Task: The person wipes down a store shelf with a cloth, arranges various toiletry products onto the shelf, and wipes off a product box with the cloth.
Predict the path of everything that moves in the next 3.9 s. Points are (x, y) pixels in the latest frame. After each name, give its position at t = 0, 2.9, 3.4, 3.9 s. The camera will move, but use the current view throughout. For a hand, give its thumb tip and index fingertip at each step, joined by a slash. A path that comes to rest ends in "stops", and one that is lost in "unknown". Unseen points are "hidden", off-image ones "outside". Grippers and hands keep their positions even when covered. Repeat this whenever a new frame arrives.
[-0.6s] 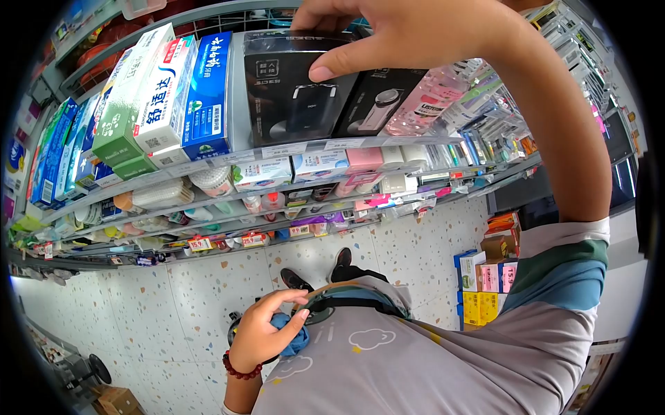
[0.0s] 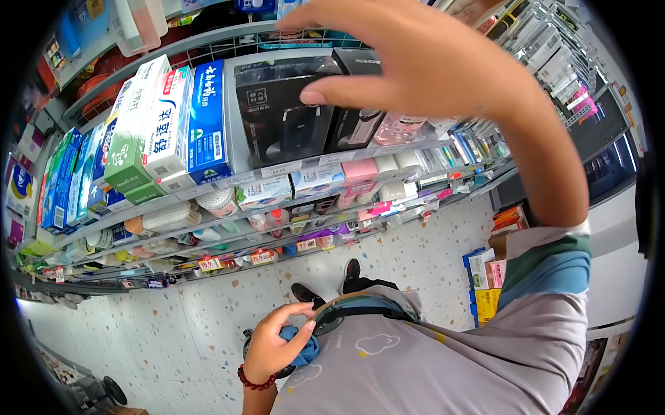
blue cloth: (301, 347) hidden hidden outside

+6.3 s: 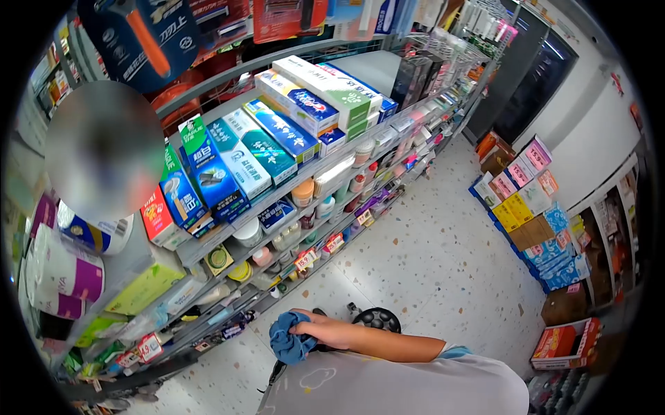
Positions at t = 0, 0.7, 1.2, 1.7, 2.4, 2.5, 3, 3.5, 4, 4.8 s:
blue cloth: hidden (241, 348) (216, 387) (228, 403) (217, 404) (217, 402) (189, 358) (256, 361) (223, 388) outside
red and white toothpaste box: (158, 218) (158, 218) (158, 218) (149, 217) (198, 374) (195, 375) (192, 387) (177, 374) outside outside

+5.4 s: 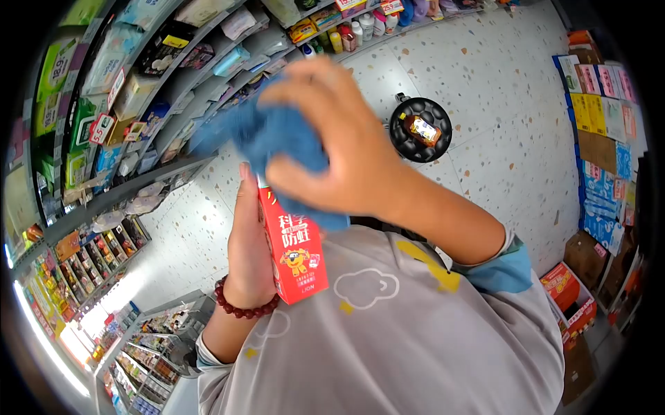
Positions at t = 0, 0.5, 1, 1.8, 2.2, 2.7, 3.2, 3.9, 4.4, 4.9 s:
blue cloth: (272, 140) (292, 194) (256, 289) (313, 108) (288, 215) (292, 242) (274, 265) (281, 179) (284, 160) (253, 251)
red and white toothpaste box: (292, 233) (286, 254) (252, 191) (283, 204) (277, 159) (287, 164) (262, 165) (283, 254) (271, 252) (278, 177)
left hand: (235, 178)/(289, 168) (234, 151)/(292, 139) (224, 157)/(277, 138) (248, 151)/(296, 145) (235, 151)/(288, 134) (250, 143)/(308, 164) (240, 131)/(285, 135) (229, 154)/(278, 138) (241, 175)/(285, 169) (247, 150)/(296, 149)
right hand: (276, 209)/(254, 151) (293, 197)/(275, 134) (288, 299)/(273, 288) (305, 150)/(311, 89) (312, 235)/(300, 190) (312, 258)/(310, 229) (305, 279)/(289, 257) (286, 218)/(282, 165) (282, 159)/(301, 119) (290, 260)/(267, 235)

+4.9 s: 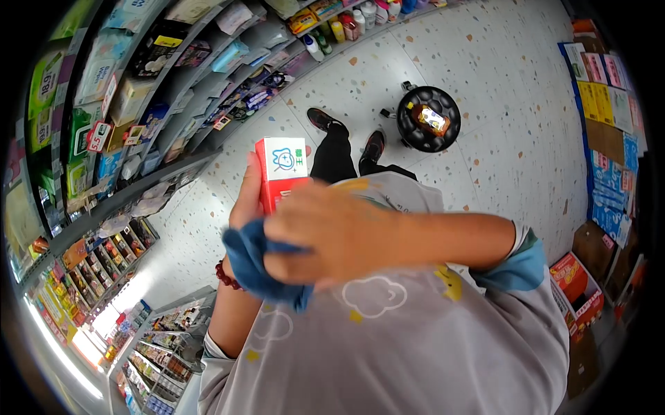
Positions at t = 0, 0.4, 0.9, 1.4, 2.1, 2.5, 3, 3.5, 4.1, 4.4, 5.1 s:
blue cloth: (260, 265) (283, 179) (302, 127) (307, 120) (312, 133) (301, 222) (291, 184) (310, 161) (268, 205) (271, 208) (255, 234)
red and white toothpaste box: (283, 182) (297, 259) (295, 232) (291, 218) (296, 231) (261, 153) (315, 258) (308, 258) (291, 268) (250, 150) (229, 150)
left hand: (248, 154)/(301, 150) (248, 146)/(303, 137) (253, 150)/(291, 122) (248, 147)/(294, 126) (237, 140)/(296, 132) (228, 129)/(272, 121) (267, 158)/(302, 147) (285, 168)/(319, 190) (239, 168)/(285, 149) (225, 153)/(271, 151) (188, 142)/(238, 142)
right hand: (299, 270)/(274, 249) (294, 228)/(295, 192) (294, 152)/(314, 103) (301, 162)/(311, 111) (304, 159)/(330, 103) (319, 230)/(302, 208) (305, 203)/(297, 158) (321, 165)/(326, 129) (296, 243)/(274, 211) (299, 271)/(269, 239) (289, 270)/(264, 241)

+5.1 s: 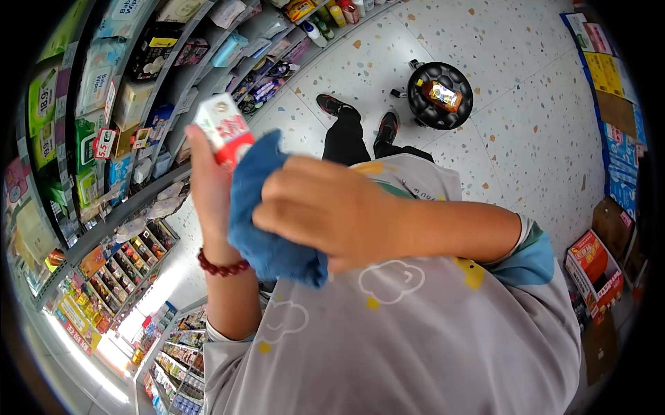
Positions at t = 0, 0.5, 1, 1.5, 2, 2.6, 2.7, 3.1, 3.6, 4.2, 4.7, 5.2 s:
blue cloth: (260, 218) (295, 131) (315, 135) (305, 129) (293, 160) (343, 72) (336, 40) (287, 127) (241, 72) (245, 118) (281, 97) (309, 125)
red and white toothpaste box: (229, 135) (294, 211) (298, 217) (217, 131) (239, 114) (282, 147) (296, 162) (271, 184) (276, 178) (161, 72) (168, 57) (188, 52)
left hand: (186, 131)/(237, 125) (254, 169)/(284, 152) (272, 167)/(295, 159) (173, 113)/(215, 100) (206, 101)/(241, 88) (202, 100)/(281, 96) (231, 106)/(303, 120) (197, 111)/(256, 107) (200, 89)/(259, 88) (110, 81)/(119, 69) (101, 75)/(93, 64) (120, 91)/(135, 46)
right hand: (299, 256)/(267, 223) (294, 163)/(282, 129) (310, 166)/(293, 145) (297, 175)/(304, 117) (300, 185)/(296, 169) (327, 100)/(330, 42) (321, 74)/(318, 21) (291, 185)/(279, 131) (250, 115)/(241, 74) (221, 116)/(231, 73) (246, 57)/(263, 50) (293, 49)/(279, 77)

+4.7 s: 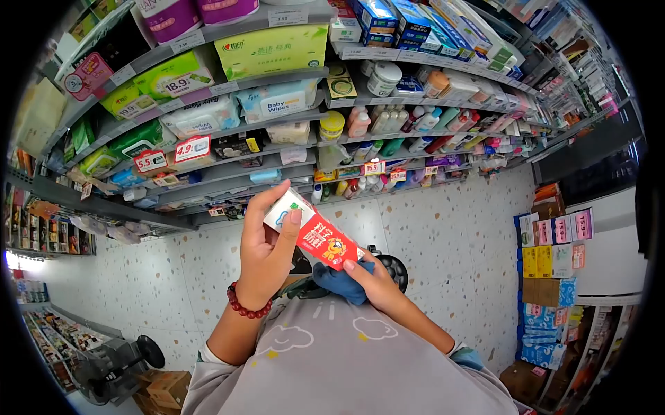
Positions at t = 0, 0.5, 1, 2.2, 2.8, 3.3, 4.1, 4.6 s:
blue cloth: (341, 282) (356, 305) (346, 304) (298, 247) (311, 260) (310, 231) (305, 248) (327, 209)
red and white toothpaste box: (315, 230) (334, 248) (292, 232) (287, 249) (264, 227) (288, 224) (281, 212) (295, 229)
left hand: (296, 216)/(285, 188) (317, 253)/(307, 206) (305, 245)/(298, 218) (274, 227)/(289, 211) (239, 200)/(268, 205) (270, 200)/(291, 213) (254, 191)/(288, 201) (272, 194)/(304, 196)
right hand: (345, 261)/(336, 245) (372, 279)/(347, 275) (355, 278)/(337, 285) (303, 276)/(298, 252) (310, 268)/(306, 252) (307, 245)/(310, 229) (300, 267)/(304, 248) (323, 219)/(326, 203)

